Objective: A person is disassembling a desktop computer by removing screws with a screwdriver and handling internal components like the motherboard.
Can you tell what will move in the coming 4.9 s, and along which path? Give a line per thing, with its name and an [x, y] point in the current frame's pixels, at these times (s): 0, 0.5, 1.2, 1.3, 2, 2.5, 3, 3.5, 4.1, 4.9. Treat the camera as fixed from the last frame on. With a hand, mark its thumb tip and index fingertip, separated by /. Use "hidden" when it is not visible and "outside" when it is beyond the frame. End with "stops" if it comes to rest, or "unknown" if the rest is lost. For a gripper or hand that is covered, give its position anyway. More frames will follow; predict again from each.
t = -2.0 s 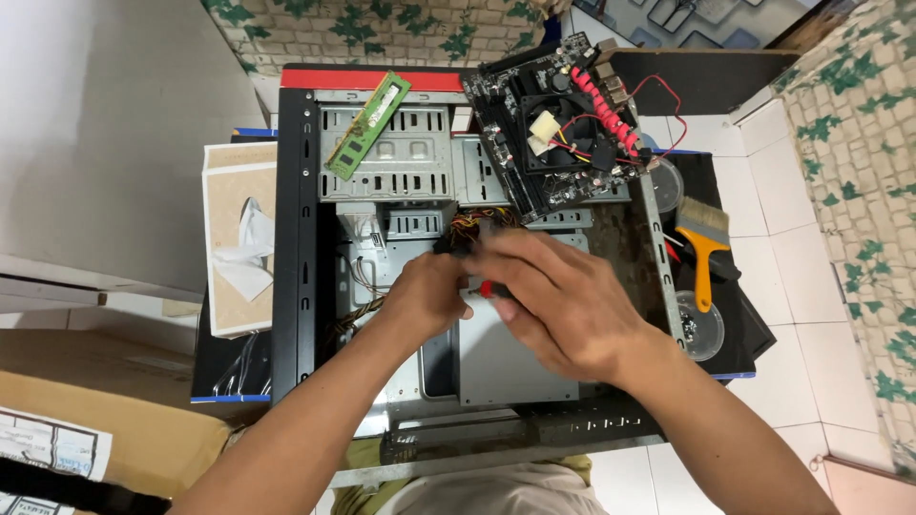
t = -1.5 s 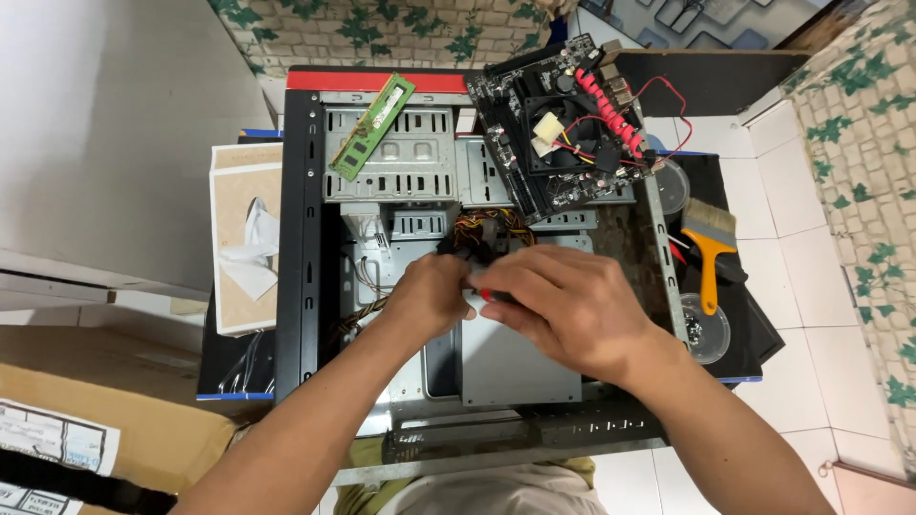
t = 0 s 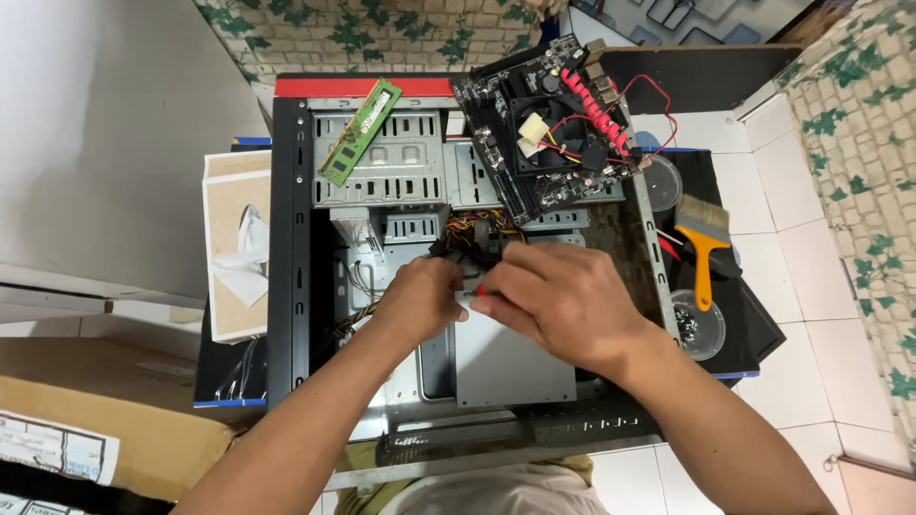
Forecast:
left hand: [457, 313]/[461, 288] [455, 310]/[457, 289] [454, 311]/[454, 289] [459, 314]/[458, 290] [460, 313]/[461, 288] [456, 312]/[460, 291] [463, 316]/[459, 291] [459, 309]/[462, 283] [461, 337]/[461, 301] [459, 332]/[450, 295]
right hand: [477, 298]/[486, 292] [492, 302]/[449, 268] [487, 294]/[447, 264] [472, 301]/[478, 289] [474, 299]/[481, 291] [493, 304]/[450, 260] [478, 305]/[446, 272] [478, 294]/[472, 280] [490, 314]/[468, 275] [491, 323]/[454, 288]

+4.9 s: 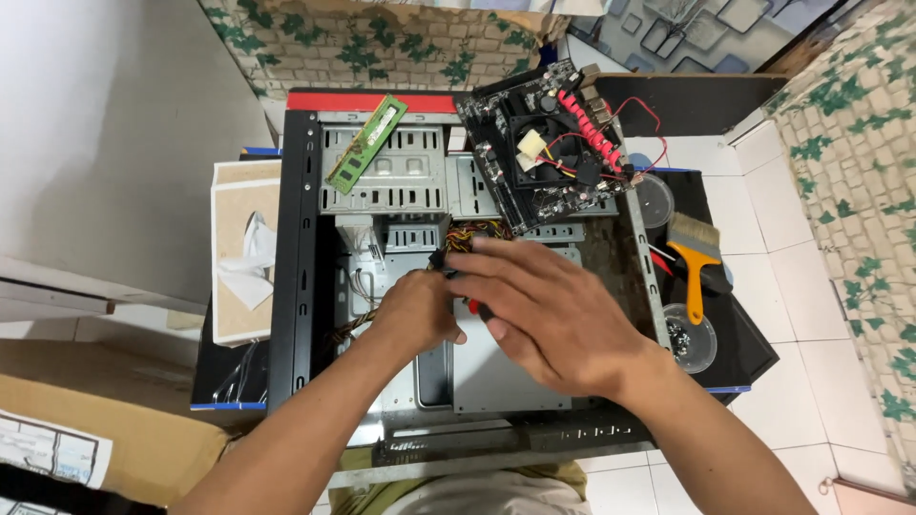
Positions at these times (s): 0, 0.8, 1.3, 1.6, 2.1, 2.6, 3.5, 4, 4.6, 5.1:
red and black screwdriver: [477, 308] [484, 293] [491, 280] [489, 285] [485, 292] [487, 290] [526, 263] [608, 268] [632, 254] [654, 248]
left hand: [456, 339]/[448, 303] [460, 343]/[453, 310] [460, 345]/[448, 315] [461, 342]/[459, 299] [454, 338]/[448, 309] [457, 343]/[451, 307] [460, 297]/[461, 293] [439, 277]/[437, 289] [481, 414]/[504, 304] [505, 430]/[536, 317]
right hand: [488, 322]/[453, 290] [498, 305]/[460, 258] [481, 293]/[503, 291] [478, 321]/[480, 303] [492, 294]/[491, 301] [490, 304]/[472, 267] [538, 240]/[531, 227] [667, 209]/[654, 179] [706, 184]/[682, 168] [706, 184]/[687, 175]

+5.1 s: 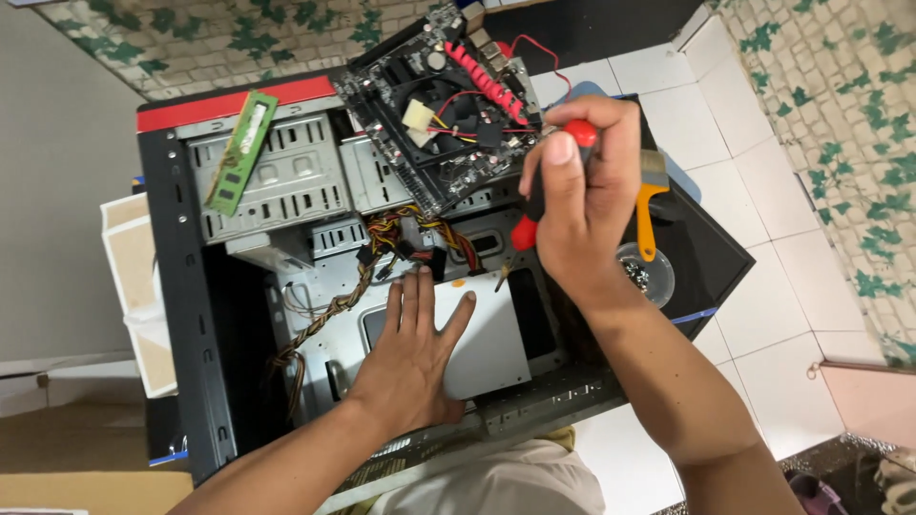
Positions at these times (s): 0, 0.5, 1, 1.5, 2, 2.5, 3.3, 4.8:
red and black screwdriver: [531, 219] [534, 220] [830, 116] [622, 101] [594, 117] [590, 117] [690, 100] [455, 251]
left hand: [467, 413]/[470, 296] [479, 411]/[507, 322] [481, 409]/[522, 317] [493, 401]/[503, 314] [456, 319]/[454, 293] [452, 316]/[455, 292] [410, 278]/[413, 261] [339, 243]/[334, 219]
right hand: [564, 138]/[553, 126] [554, 146]/[544, 129] outside [620, 122]/[616, 110] [595, 132]/[602, 114] [590, 141]/[598, 121] [581, 161]/[621, 110] [499, 202]/[465, 190]

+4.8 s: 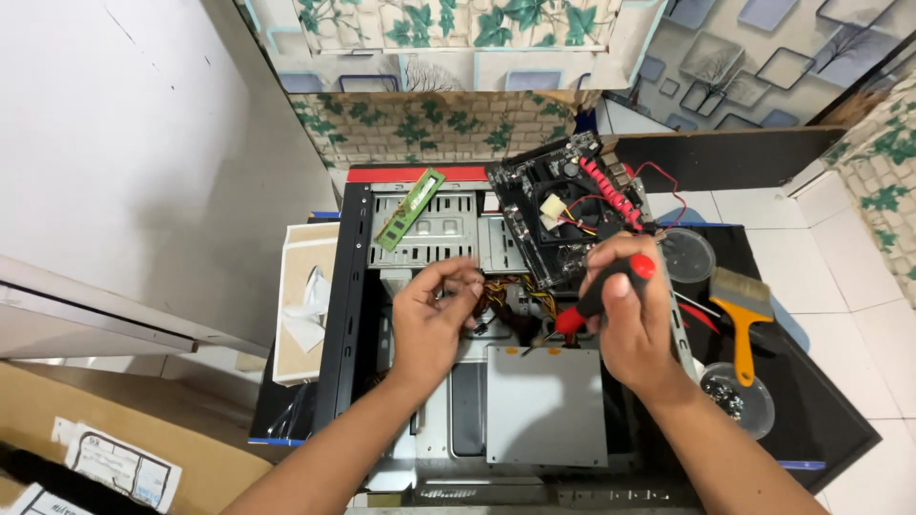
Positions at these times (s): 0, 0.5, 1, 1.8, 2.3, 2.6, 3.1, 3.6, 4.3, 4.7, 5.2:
red and black screwdriver: [584, 309] [586, 292] [597, 286] [595, 264] [597, 260] [647, 258] [796, 440] [733, 469] [661, 470] [655, 468] [636, 482]
small metal screw: hidden [477, 290] [485, 286] [485, 282] [492, 285] [530, 287] [635, 438] [624, 444] [587, 444] stops
left hand: [476, 289]/[476, 270] [470, 278]/[469, 267] [475, 286]/[474, 274] [484, 289]/[469, 261] [492, 305]/[472, 251] [524, 408]/[519, 318] [548, 480]/[588, 381] [553, 474]/[590, 390] stops
right hand: [632, 276]/[598, 266] [666, 293]/[643, 272] [684, 291]/[663, 268] [671, 237]/[645, 234] [677, 230]/[644, 228] [746, 227]/[698, 224] outside/[890, 408] [811, 482]/[810, 459] [686, 470]/[702, 463] [677, 471]/[695, 462] [635, 505]/[663, 479]

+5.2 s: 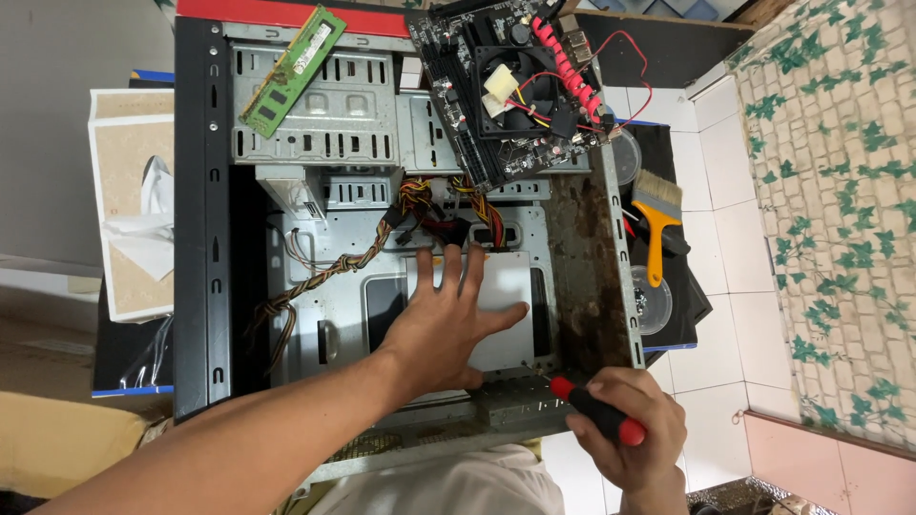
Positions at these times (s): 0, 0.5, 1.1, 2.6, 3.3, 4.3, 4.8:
right hand: [574, 419]/[603, 392] [584, 459]/[612, 409] [621, 441]/[603, 409] [611, 407]/[603, 411] [599, 438]/[597, 419] [635, 473]/[594, 399] [595, 443]/[590, 401]

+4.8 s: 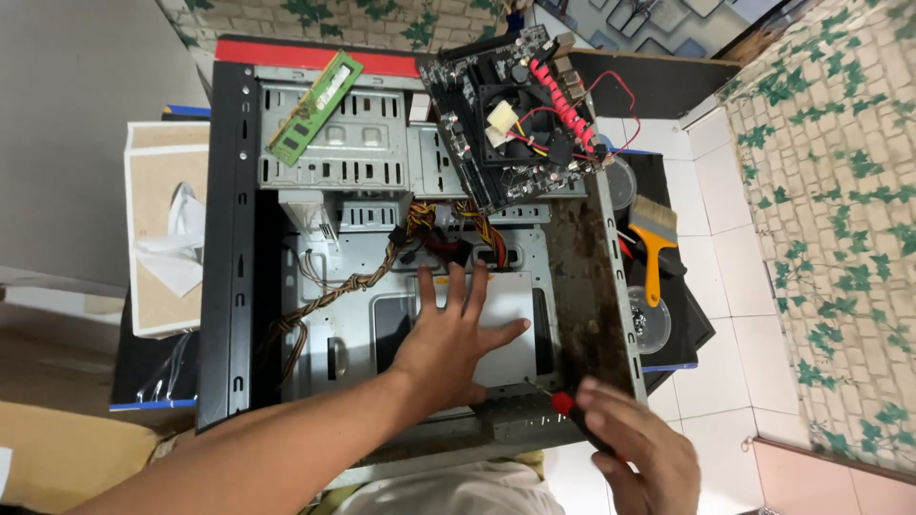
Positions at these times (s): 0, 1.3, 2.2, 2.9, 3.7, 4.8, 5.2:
right hand: [594, 452]/[589, 411] [630, 450]/[604, 393] [583, 477]/[607, 436] [594, 441]/[626, 417] [605, 431]/[630, 424] [615, 427]/[590, 407] [606, 429]/[570, 418]

